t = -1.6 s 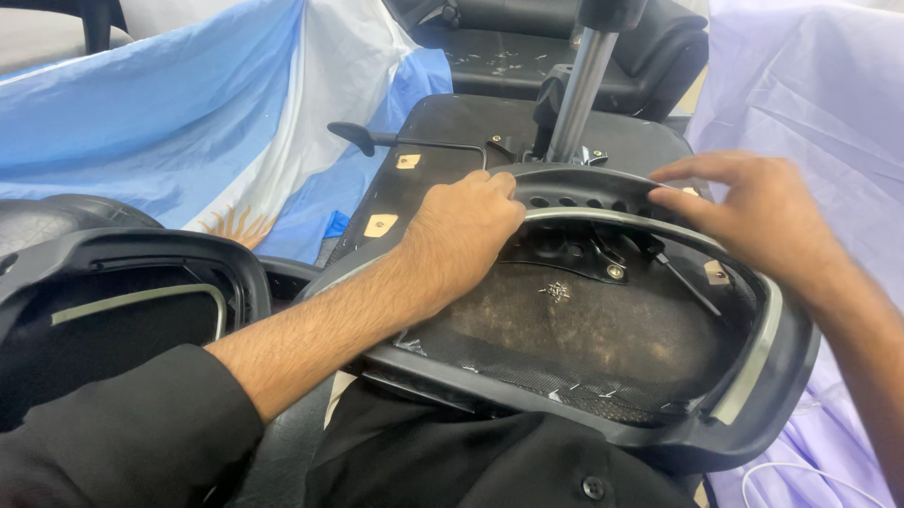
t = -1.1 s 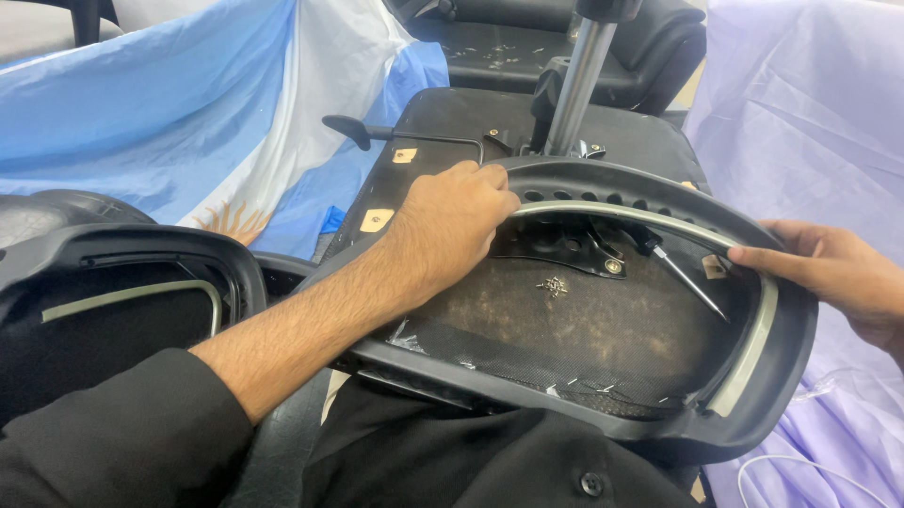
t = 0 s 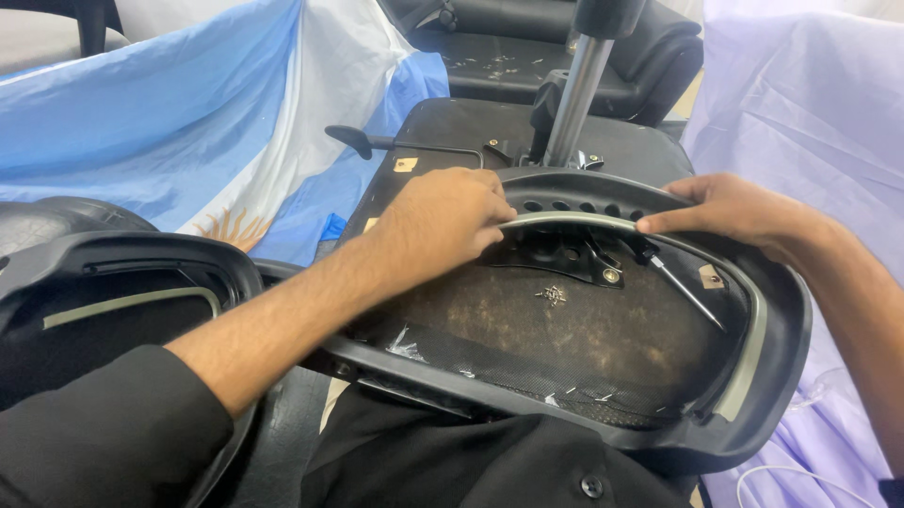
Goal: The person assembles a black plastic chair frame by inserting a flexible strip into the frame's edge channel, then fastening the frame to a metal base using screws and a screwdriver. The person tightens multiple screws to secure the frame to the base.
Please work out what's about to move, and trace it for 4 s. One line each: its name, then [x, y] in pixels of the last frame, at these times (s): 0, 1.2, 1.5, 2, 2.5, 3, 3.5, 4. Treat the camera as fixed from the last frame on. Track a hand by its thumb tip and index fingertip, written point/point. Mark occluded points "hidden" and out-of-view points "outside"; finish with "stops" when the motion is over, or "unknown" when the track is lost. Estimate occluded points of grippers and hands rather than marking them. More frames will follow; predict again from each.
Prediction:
black plastic armrest frame: [559, 193] [527, 192] stops
silver flexible trim strip: [562, 216] [544, 213] [546, 213] [544, 213] [554, 214] [540, 214] [544, 216] [526, 218]
left hand: [498, 236]/[507, 220] [386, 280]/[403, 251] [354, 288]/[359, 260] [360, 286]/[359, 236] [360, 283]/[353, 257] [371, 282]/[354, 251] [392, 273]/[376, 261] [395, 277]/[425, 228]
right hand: [641, 229]/[650, 223] [595, 216]/[597, 183] [594, 216]/[598, 183] [584, 213]/[586, 157] [424, 272]/[407, 248] [420, 262]/[404, 247] [413, 266]/[408, 256] [552, 230]/[538, 214]

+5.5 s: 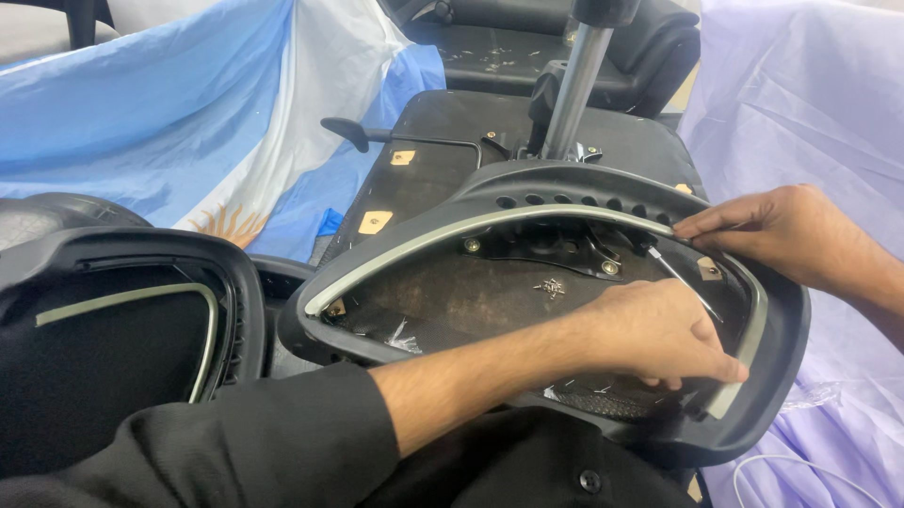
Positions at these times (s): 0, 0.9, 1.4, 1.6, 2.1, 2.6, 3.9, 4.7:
left hand: [745, 380]/[701, 383] [737, 408]/[707, 392] [713, 426]/[688, 404] [717, 426]/[692, 415] [707, 420]/[683, 410] [703, 427]/[655, 410] [695, 426]/[650, 414] [688, 425]/[646, 416]
right hand: [700, 241]/[686, 231] [755, 266]/[750, 215] [752, 265]/[741, 291] [746, 269]/[746, 291] [721, 249]/[739, 283] [718, 250]/[731, 282] [574, 288]/[568, 285] [575, 280]/[570, 277]

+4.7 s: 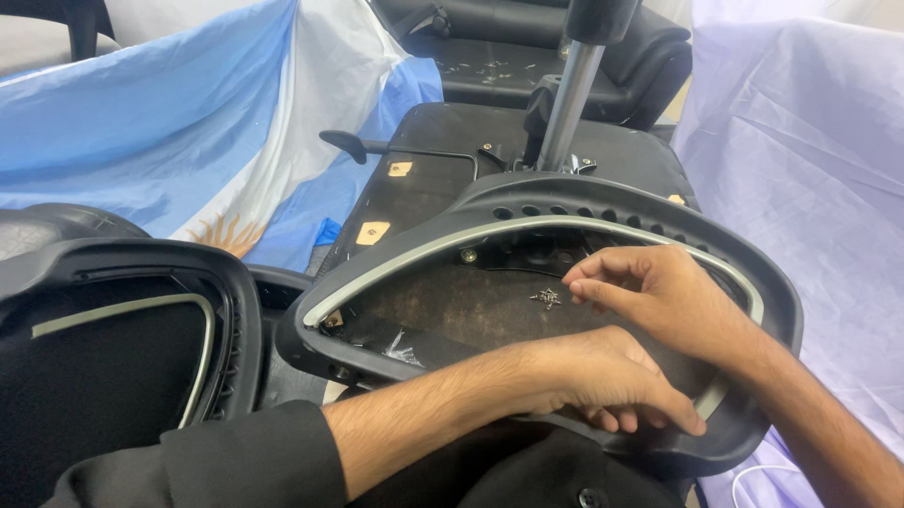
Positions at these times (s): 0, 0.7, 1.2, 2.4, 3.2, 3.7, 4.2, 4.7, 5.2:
left hand: [688, 430]/[645, 422] [693, 432]/[656, 424] [688, 431]/[655, 418] [714, 422]/[662, 416] [715, 428]/[675, 419] [710, 434]/[667, 418] [567, 279]/[568, 268] [460, 237]/[474, 222] [481, 228]/[489, 219]
right hand: [575, 287]/[569, 284] [576, 286]/[574, 285] [577, 285]/[575, 286] [578, 287]/[574, 284] [630, 249]/[620, 219] [735, 251]/[749, 214] [742, 300]/[730, 263] [705, 271]/[724, 224] [691, 231]/[685, 229]

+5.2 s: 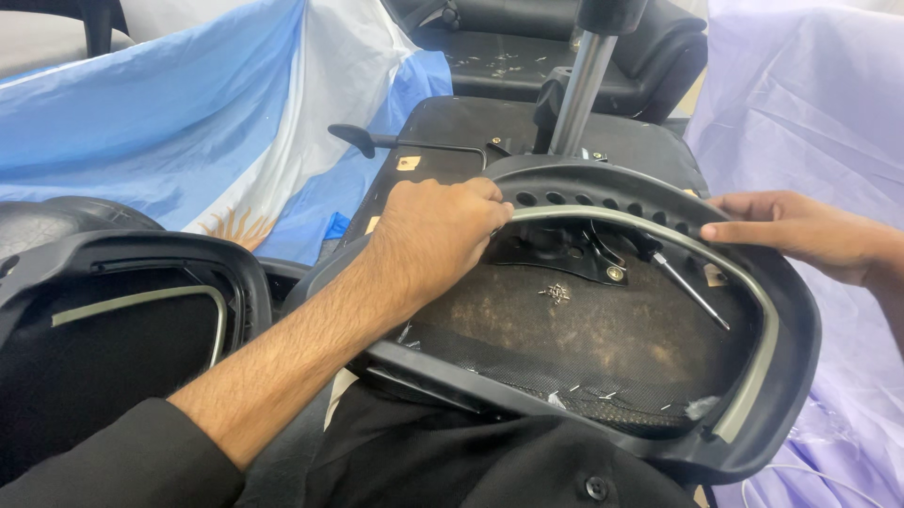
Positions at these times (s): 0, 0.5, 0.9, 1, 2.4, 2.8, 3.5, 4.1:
black plastic armrest frame: [554, 188] [618, 162] [788, 52] [841, 37] [426, 289] [518, 118] [588, 81] [492, 129]
silver flexible trim strip: [569, 210] [635, 203] [796, 117] [855, 92] hidden hidden hidden hidden
left hand: [490, 225]/[499, 216] [550, 212]/[564, 204] [670, 128]/[705, 54] [672, 146]/outside [464, 274]/[442, 307] [546, 40]/[534, 110] [587, 14]/[551, 61] [542, 179]/[522, 187]
right hand: [706, 230]/[699, 228] [718, 255]/[723, 182] [765, 229]/[763, 175] [745, 227]/[746, 176] [466, 193]/[468, 144] [642, 184]/[556, 160] [667, 241]/[622, 200] [654, 238]/[589, 217]

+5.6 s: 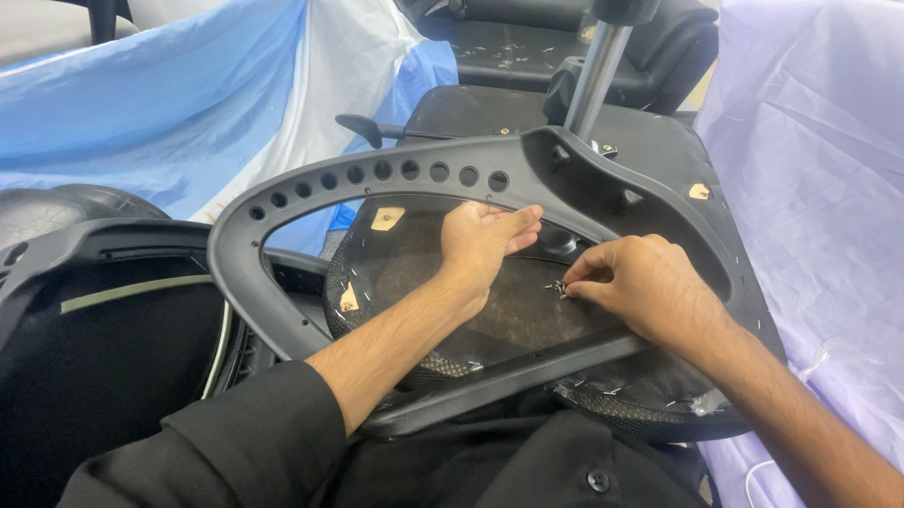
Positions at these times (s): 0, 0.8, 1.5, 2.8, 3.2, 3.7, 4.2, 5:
black plastic armrest frame: [483, 161] [478, 161] [475, 160] [468, 155] stops
small metal screw: [562, 289] [566, 279] [673, 220] [584, 272] [586, 261] [587, 248] [589, 235] [584, 232]
left hand: [536, 210]/[524, 210] [535, 208]/[524, 205] [529, 202]/[521, 202] [573, 221]/[575, 224] [571, 222]/[567, 222] stops
right hand: [568, 291]/[576, 284] [578, 283]/[579, 276] [677, 229]/[677, 216] [596, 273]/[587, 262] [581, 292]/[581, 281] [587, 301]/[599, 295] [599, 233]/[595, 242] [594, 227]/[593, 231]

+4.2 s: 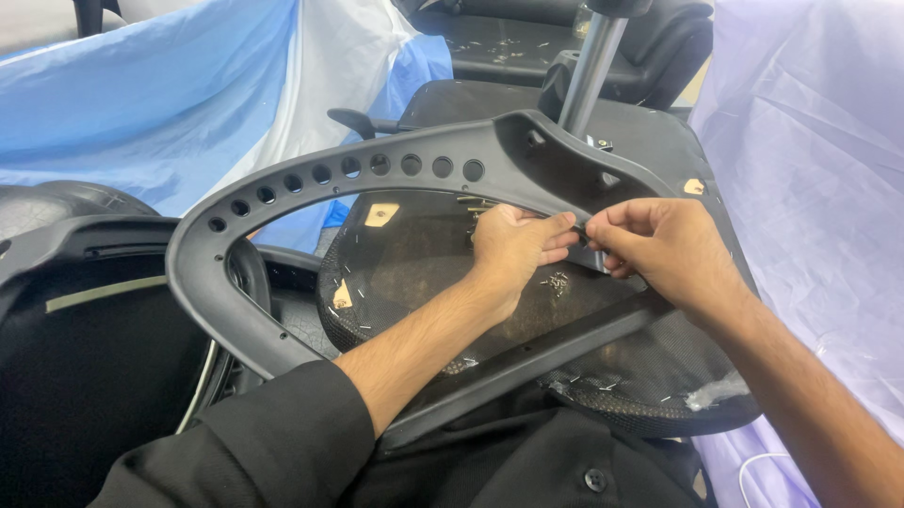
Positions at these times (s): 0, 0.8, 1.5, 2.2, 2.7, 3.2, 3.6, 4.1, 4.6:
black-handled screwdriver: hidden hidden hidden hidden [702, 303] [740, 190] [743, 110] [704, 128] [676, 147]
right hand: [595, 228]/[591, 237] [590, 222]/[589, 226] [593, 226]/[589, 225] [623, 199]/[615, 191] [658, 236]/[658, 242] [745, 172]/[720, 188] [742, 131]/[738, 90] [686, 148]/[698, 104] [662, 166]/[676, 121]

